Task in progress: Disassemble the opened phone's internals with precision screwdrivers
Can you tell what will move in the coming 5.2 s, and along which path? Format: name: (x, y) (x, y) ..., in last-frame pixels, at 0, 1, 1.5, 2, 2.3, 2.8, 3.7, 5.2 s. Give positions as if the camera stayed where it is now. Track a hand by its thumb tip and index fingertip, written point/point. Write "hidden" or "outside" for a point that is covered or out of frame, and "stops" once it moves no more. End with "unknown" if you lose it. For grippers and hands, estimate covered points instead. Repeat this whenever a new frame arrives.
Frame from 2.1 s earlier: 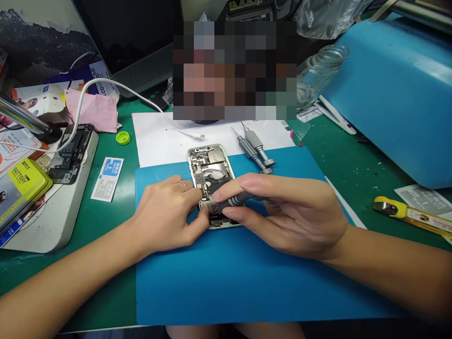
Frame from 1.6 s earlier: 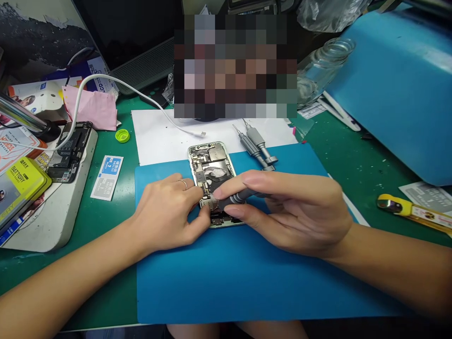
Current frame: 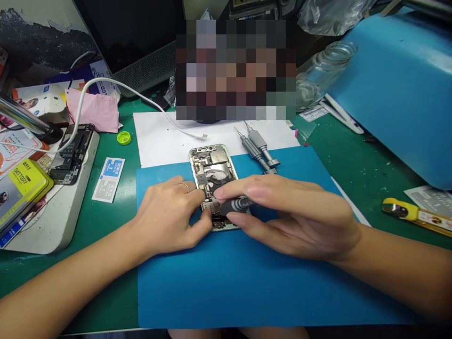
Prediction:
gray Y-tip precision screwdriver: (237, 204) (235, 209) (232, 205) (237, 197) (235, 209) (235, 206) (234, 204) (247, 202)
right hand: (230, 212)/(228, 206) (224, 211)/(228, 211) (228, 211)/(230, 188) (227, 206)/(243, 172) (226, 215)/(219, 208) (230, 210)/(222, 207) (230, 210)/(226, 201) (231, 207)/(250, 173)

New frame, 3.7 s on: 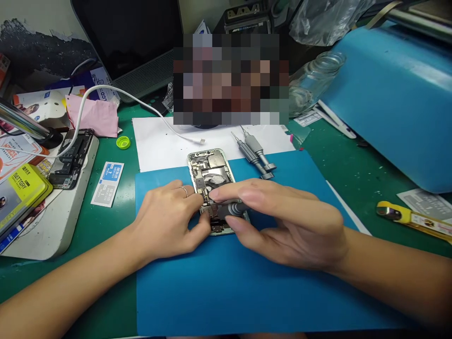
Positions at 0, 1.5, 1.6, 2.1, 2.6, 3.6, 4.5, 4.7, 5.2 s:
gray Y-tip precision screwdriver: (232, 209) (243, 207) (245, 206) (247, 197) (250, 197) (247, 201) (257, 189) (256, 190) (252, 186)
left hand: (204, 212)/(192, 219) (205, 212)/(190, 222) (206, 212)/(190, 220) (206, 214)/(190, 221) (205, 214)/(190, 221) (207, 215)/(201, 224) (175, 185)/(171, 192) (173, 184)/(170, 190) (176, 189)/(176, 201)
right hand: (228, 214)/(223, 206) (229, 211)/(245, 179) (230, 209)/(248, 179) (229, 207)/(243, 174) (229, 207)/(248, 170) (227, 211)/(253, 180) (232, 197)/(258, 164) (232, 198)/(264, 160) (233, 198)/(261, 163)

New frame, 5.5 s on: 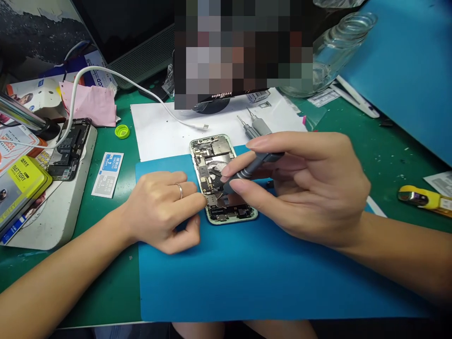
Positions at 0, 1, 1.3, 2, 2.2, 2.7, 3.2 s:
gray Y-tip precision screwdriver: (251, 168) (347, 143) (339, 134) (253, 140) (251, 137) stops
gray precision screwdriver: (263, 129) (263, 129) (263, 129) (272, 128) (274, 128) (278, 128) hidden
left hand: (195, 212)/(189, 220) (200, 208)/(192, 220) (200, 208)/(191, 218) (202, 205)/(195, 215) (201, 205)/(194, 215) (202, 204)/(196, 215) (203, 196)/(206, 190)

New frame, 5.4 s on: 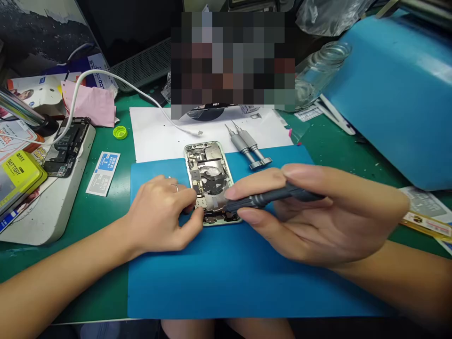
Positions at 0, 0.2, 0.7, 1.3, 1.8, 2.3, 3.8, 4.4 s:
gray precision screwdriver: (263, 199) (247, 202) (230, 201) (219, 209) (220, 199) (222, 204) (225, 195) (235, 191)
right hand: (238, 202)/(274, 149) (229, 205)/(248, 168) (220, 206)/(222, 189) (216, 213)/(211, 216) (216, 205)/(212, 196) (217, 209)/(209, 198) (221, 200)/(216, 186) (221, 202)/(227, 186)

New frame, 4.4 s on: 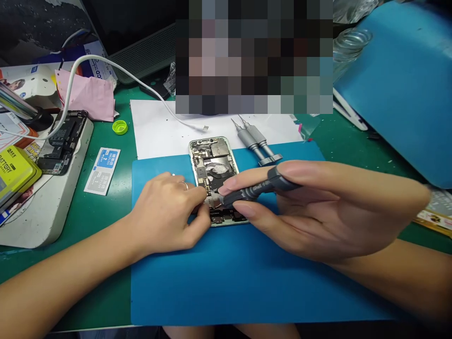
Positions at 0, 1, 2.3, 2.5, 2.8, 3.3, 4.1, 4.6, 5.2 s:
gray precision screwdriver: (253, 190) hidden (236, 200) (236, 197) (240, 191) (250, 188) (286, 186) (286, 165) (277, 165)
left hand: (203, 204)/(191, 216) (207, 201)/(193, 212) (206, 202)/(191, 213) (205, 201)/(192, 213) (204, 201)/(192, 213) (205, 200)/(191, 215) (214, 210)/(210, 211) (172, 164)/(171, 171) (165, 183)/(167, 182)

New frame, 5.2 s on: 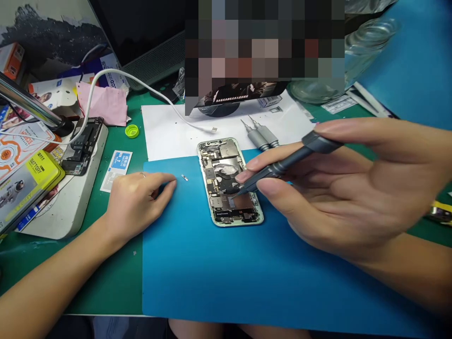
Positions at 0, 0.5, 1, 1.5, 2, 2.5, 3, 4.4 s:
gray precision screwdriver: (281, 167) (278, 170) (261, 173) (271, 168) (274, 168) (284, 162) (275, 164) hidden
small silver metal phone component: (217, 202) (217, 202) (217, 202) (222, 198) (222, 188) (171, 153) (170, 163) (194, 157)
left hand: (175, 184)/(176, 183) (172, 180)/(175, 181) (195, 226)/(215, 217) (194, 233)/(224, 216) (197, 229)/(222, 213) (169, 185)/(181, 170) (169, 179)/(174, 166) (176, 184)/(188, 167)
right hand: (253, 182)/(307, 114) (249, 180)/(241, 177) (242, 186)/(264, 144) (244, 185)/(263, 143) (247, 182)/(278, 146) (254, 182)/(325, 128) (248, 183)/(298, 137) unknown

